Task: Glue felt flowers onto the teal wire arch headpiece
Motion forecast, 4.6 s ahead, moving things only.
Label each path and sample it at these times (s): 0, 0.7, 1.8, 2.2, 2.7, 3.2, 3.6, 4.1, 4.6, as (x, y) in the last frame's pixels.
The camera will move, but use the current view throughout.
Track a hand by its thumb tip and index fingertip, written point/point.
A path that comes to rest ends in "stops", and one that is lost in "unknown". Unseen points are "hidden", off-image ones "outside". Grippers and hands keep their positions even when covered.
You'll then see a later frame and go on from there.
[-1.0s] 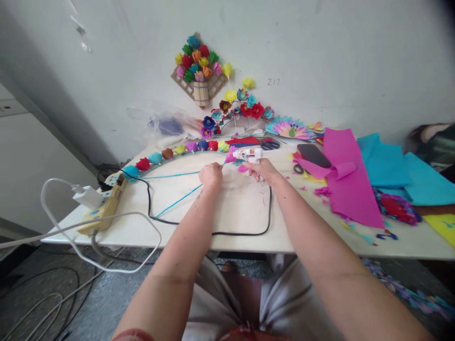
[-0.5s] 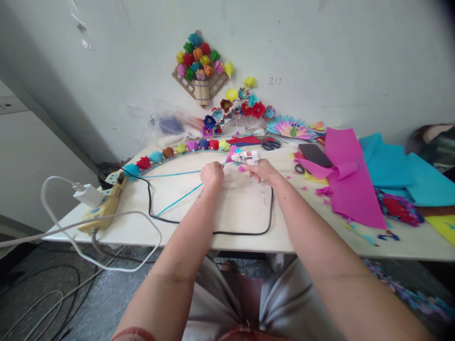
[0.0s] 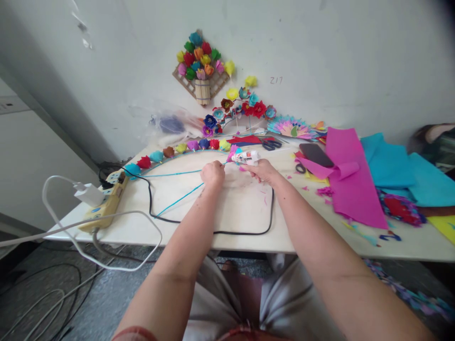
white hot glue gun: (248, 156) (247, 158) (247, 158) (247, 158) (249, 157) (269, 153) (263, 163) (265, 160) (260, 168)
right hand: (243, 167)/(249, 173) (241, 168)/(247, 172) (242, 168)/(249, 174) (242, 168)/(248, 173) (245, 167)/(252, 172) (265, 161)/(269, 159) (265, 167)/(268, 164) (269, 163)/(269, 160) (262, 157)/(261, 159)

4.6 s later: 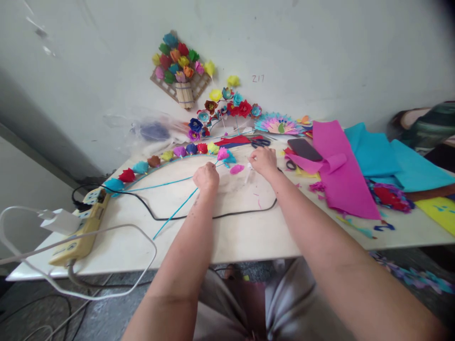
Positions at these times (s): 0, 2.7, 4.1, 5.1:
teal wire stem: (187, 200) (181, 201) (183, 195) (183, 213)
pink felt petal: (237, 169) (235, 158) stops
left hand: (214, 167)/(213, 167) (227, 171)/(225, 170) (224, 171)/(222, 168) (221, 171)/(223, 171)
right hand: (251, 157)/(251, 160) (232, 162)/(233, 165) (238, 148)/(241, 149) (239, 150)/(241, 150)

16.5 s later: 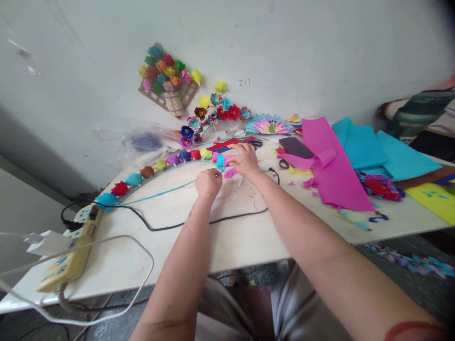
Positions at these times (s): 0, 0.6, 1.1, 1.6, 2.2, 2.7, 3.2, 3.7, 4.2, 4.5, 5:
pink felt petal: (228, 160) (228, 160) (228, 160) (228, 160) (231, 164) stops
right hand: (229, 163)/(227, 164) (231, 163)/(228, 163) (241, 154)/(235, 150) (243, 155)/(237, 152) (241, 154)/(237, 154) (239, 156)/(234, 155) (240, 157)/(235, 156) (238, 158)/(234, 156) (237, 161)/(237, 160) (236, 164)/(236, 164) (238, 165)/(237, 166)

